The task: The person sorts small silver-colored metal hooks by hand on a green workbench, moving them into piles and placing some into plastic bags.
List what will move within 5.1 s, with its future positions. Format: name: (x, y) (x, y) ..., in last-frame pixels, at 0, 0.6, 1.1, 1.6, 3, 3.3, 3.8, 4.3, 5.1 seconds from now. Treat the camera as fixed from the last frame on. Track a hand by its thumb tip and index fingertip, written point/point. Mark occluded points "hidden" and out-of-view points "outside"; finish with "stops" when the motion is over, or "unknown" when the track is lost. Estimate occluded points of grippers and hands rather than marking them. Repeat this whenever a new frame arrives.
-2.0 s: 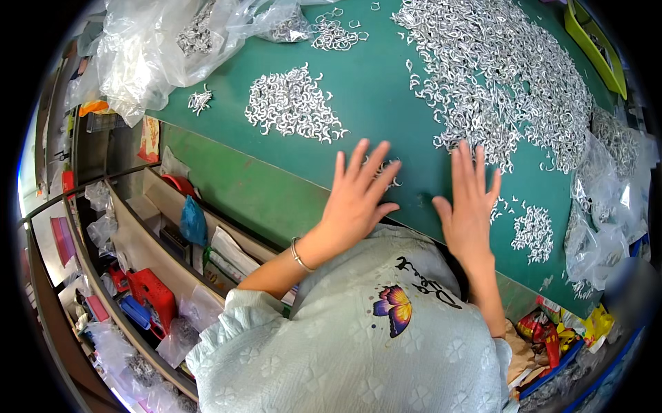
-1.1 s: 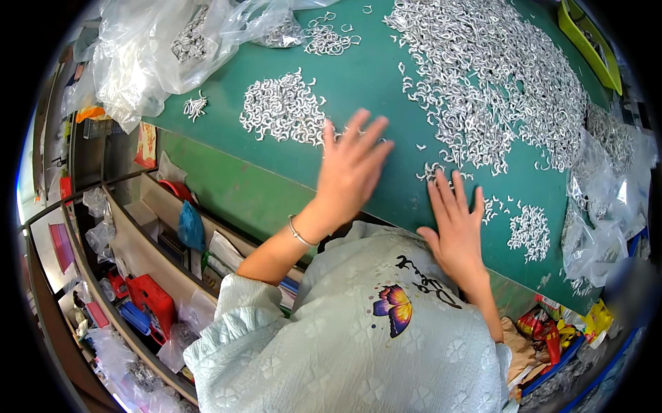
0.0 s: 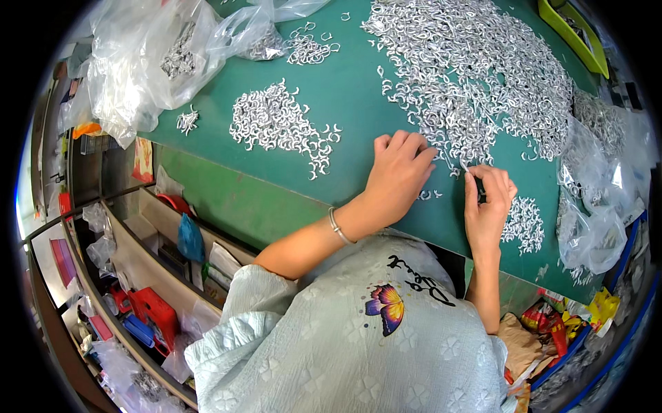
small silver metal hook: (464, 169) (454, 162) (445, 184) (449, 198) (453, 205) (586, 201) hidden hidden hidden
left hand: (426, 168)/(434, 156) (428, 164)/(432, 155) (432, 194)/(436, 184) (444, 203)/(443, 196) (443, 200)/(448, 207) (443, 194)/(451, 187) (242, 89)/(242, 66) (403, 178)/(409, 163) (439, 170)/(442, 163)
right hand: (467, 175)/(469, 173) (460, 168)/(459, 161) (452, 189)/(454, 182) (455, 203)/(458, 200) (462, 209)/(464, 207) (586, 206)/(589, 203) (491, 193)/(496, 179) (445, 171)/(451, 166) (467, 177)/(471, 174)

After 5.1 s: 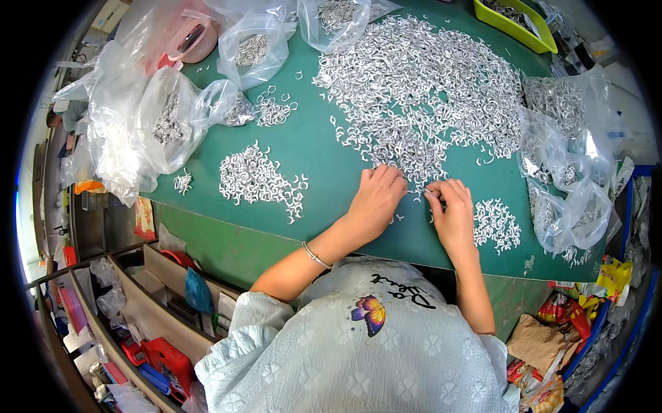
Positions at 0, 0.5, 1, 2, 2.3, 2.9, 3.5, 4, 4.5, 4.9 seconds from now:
small silver metal hook: hidden (392, 187) (396, 194) (392, 198) (399, 194) (400, 186) (398, 169) (403, 192) (402, 176) hidden
left hand: (402, 195)/(404, 188) (385, 193)/(391, 179) (389, 202)/(398, 185) (390, 205)/(396, 189) (397, 202)/(400, 190) (396, 186)/(400, 186) (393, 168)/(395, 160) (402, 195)/(405, 171) (395, 163)/(402, 167) (390, 61)/(396, 55)
right hand: (429, 194)/(432, 191) (429, 192)/(434, 191) (424, 189)/(429, 187) (421, 188)/(421, 180) (405, 198)/(404, 194) (417, 185)/(412, 179) (433, 165)/(430, 149) (406, 197)/(407, 185) (423, 195)/(426, 182) (424, 199)/(423, 189)

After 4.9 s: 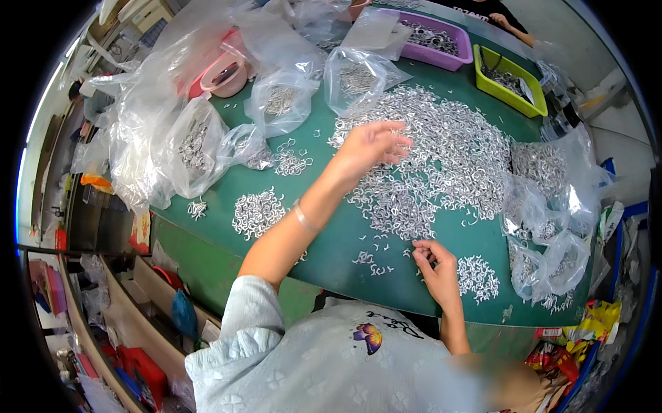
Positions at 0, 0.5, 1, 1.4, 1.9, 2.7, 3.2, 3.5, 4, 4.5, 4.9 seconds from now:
left hand: (397, 134)/(402, 127) outside outside (364, 317)/(373, 299) (374, 269)/(378, 257) (380, 291)/(382, 285) (368, 287)/(372, 277) (371, 287)/(376, 277) (380, 301)/(384, 289) (374, 291)/(378, 282) (394, 289)/(409, 273)
right hand: (414, 254)/(414, 245) (411, 275)/(416, 268) (407, 285)/(415, 271) (403, 270)/(421, 245) (397, 294)/(407, 265) (399, 298)/(402, 270) (383, 302)/(386, 270) (385, 316)/(391, 283) (383, 297)/(379, 269) (396, 317)/(399, 283) (404, 316)/(412, 286)

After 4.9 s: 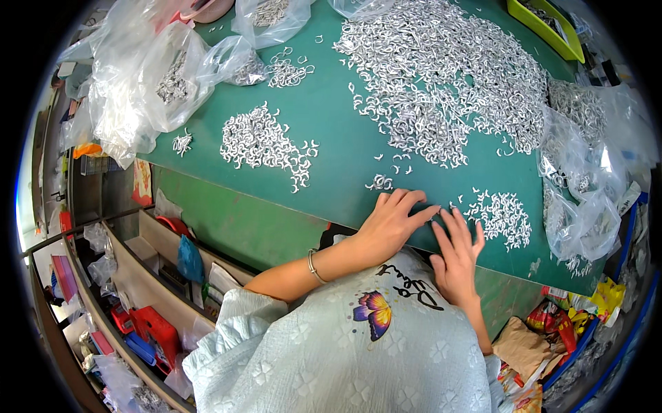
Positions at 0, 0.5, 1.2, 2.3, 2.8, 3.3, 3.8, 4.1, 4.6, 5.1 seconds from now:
left hand: (414, 224)/(433, 207) (420, 223)/(431, 212) (390, 231)/(397, 220) (385, 227)/(394, 216) (400, 235)/(409, 212) (378, 229)/(389, 215) (394, 230)/(400, 214) (392, 233)/(399, 218) (379, 228)/(385, 215) (377, 224)/(384, 213)
right hand: (424, 258)/(436, 222) (425, 250)/(433, 216) (411, 228)/(413, 192) (399, 205)/(401, 164) (407, 225)/(406, 190) (408, 234)/(401, 196) (414, 244)/(409, 213) (399, 211)/(393, 183) (393, 227)/(386, 190) (442, 248)/(450, 208)

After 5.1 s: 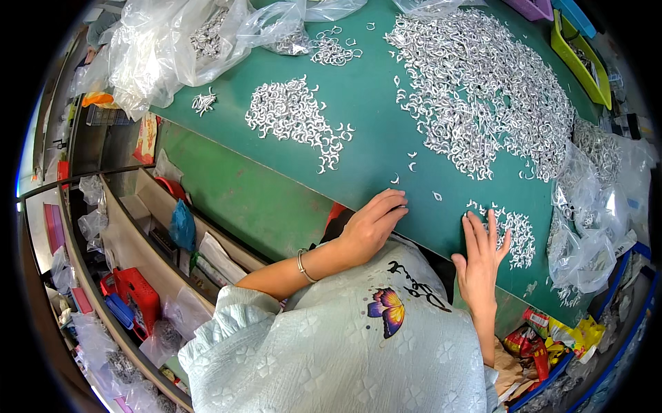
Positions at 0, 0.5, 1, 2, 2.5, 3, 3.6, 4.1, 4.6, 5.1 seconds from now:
diamond-shaped silver metal piece: (438, 196) (438, 196) (438, 196) (438, 196) (424, 193) (504, 206) (594, 225) hidden hidden hidden
left hand: (395, 220)/(404, 210) (396, 219)/(404, 207) (394, 212)/(396, 190) (360, 151)/(361, 141) (410, 167)/(420, 150) (419, 197)/(429, 180) (406, 176)/(415, 159) (447, 209)/(462, 198) (428, 205)/(445, 193) (437, 191)/(455, 167)
right hand: (451, 255)/(467, 218) (408, 215)/(417, 174) (404, 235)/(411, 190) (418, 221)/(430, 194) (420, 197)/(424, 187) (492, 208)/(489, 202) (579, 227)/(581, 222) (487, 224)/(493, 214) (443, 237)/(467, 209) (462, 223)/(489, 199)

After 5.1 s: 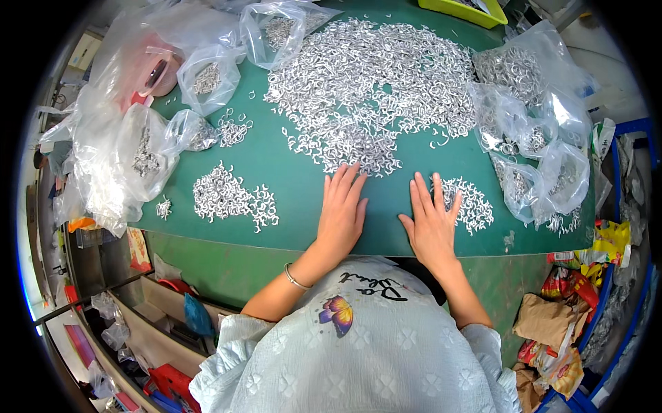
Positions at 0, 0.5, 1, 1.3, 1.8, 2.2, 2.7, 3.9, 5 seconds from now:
left hand: (362, 202)/(364, 175) (358, 175)/(351, 140) (357, 219)/(364, 191) (351, 222)/(358, 197) (355, 224)/(360, 204) (350, 221)/(357, 198) (356, 236)/(359, 215) (345, 234)/(343, 225) (356, 227)/(358, 212)
right hand: (404, 217)/(416, 183) (376, 181)/(385, 146) (376, 242)/(373, 204) (385, 240)/(383, 206) (378, 234)/(376, 197) (382, 261)/(381, 221) (385, 248)/(378, 214) (371, 235)/(363, 203) (380, 234)/(385, 193)

